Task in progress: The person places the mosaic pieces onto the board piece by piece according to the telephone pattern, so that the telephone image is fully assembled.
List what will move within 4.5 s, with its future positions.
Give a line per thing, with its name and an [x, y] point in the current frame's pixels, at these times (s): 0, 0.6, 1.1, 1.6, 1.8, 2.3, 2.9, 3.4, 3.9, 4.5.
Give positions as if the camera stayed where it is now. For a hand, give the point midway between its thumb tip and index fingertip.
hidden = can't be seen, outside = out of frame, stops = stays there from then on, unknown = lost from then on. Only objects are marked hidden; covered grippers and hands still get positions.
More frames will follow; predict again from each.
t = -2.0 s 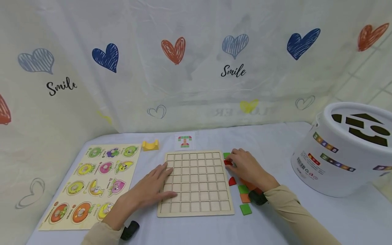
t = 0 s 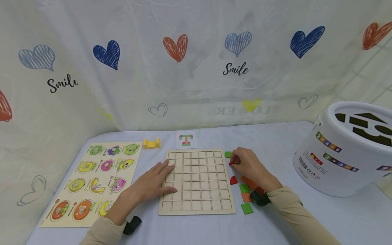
red quarter-circle mosaic piece: [232, 162] [228, 158] [216, 158] [212, 161] stops
right hand: [237, 165] [231, 161] [219, 160] [216, 161] [215, 160] [214, 160] [215, 161] [226, 162] [253, 171] [258, 174]

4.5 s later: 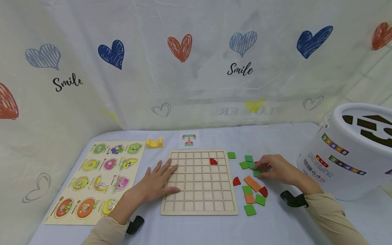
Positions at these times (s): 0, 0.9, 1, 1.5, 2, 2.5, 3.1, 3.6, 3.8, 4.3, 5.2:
green square mosaic piece: [257, 173] [260, 172] [260, 172] [252, 164] [215, 160] [206, 161] stops
right hand: [262, 176] [264, 176] [264, 176] [256, 167] [220, 160] [210, 160] [210, 161] [209, 160] [209, 160] [208, 162] [249, 166]

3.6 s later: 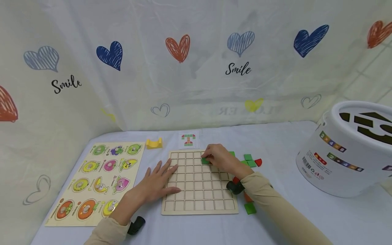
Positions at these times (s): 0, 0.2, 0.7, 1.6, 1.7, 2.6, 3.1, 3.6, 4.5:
green square mosaic piece: [252, 163] [252, 163] [252, 163] [251, 161] [252, 161] [253, 165] [254, 166] [250, 163] [199, 159]
right hand: [209, 160] [209, 160] [208, 161] [248, 165] [252, 166] [257, 167] [258, 168] [254, 164] [203, 160]

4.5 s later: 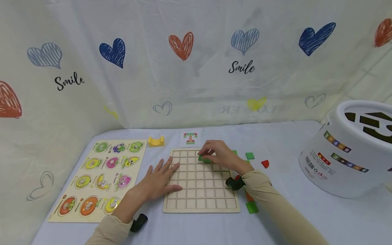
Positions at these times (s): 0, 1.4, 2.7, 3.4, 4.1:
right hand: [205, 158] [202, 160] [207, 159] [253, 156] [254, 158]

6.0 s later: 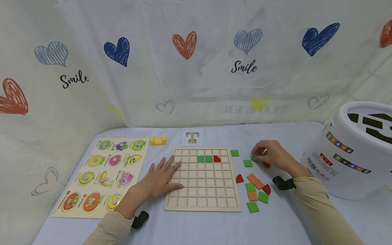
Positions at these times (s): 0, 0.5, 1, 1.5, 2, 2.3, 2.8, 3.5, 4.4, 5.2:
green square mosaic piece: [254, 157] [237, 153] [206, 158] [194, 159] stops
right hand: [258, 158] [241, 155] [211, 160] [198, 158] [196, 159] [196, 158] [196, 158] [197, 160] [261, 166] [270, 170]

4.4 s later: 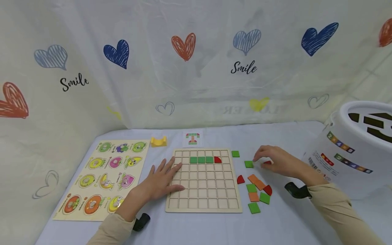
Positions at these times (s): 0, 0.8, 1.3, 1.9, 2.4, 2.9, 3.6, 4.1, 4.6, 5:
red quarter-circle mosaic piece: [268, 163] [268, 166] [269, 165] [264, 162] [228, 156] [196, 159] [185, 160] stops
right hand: [261, 167] [271, 170] [271, 169] [266, 168] [231, 161] [200, 161] [190, 160] [190, 161] [188, 162] [187, 163]

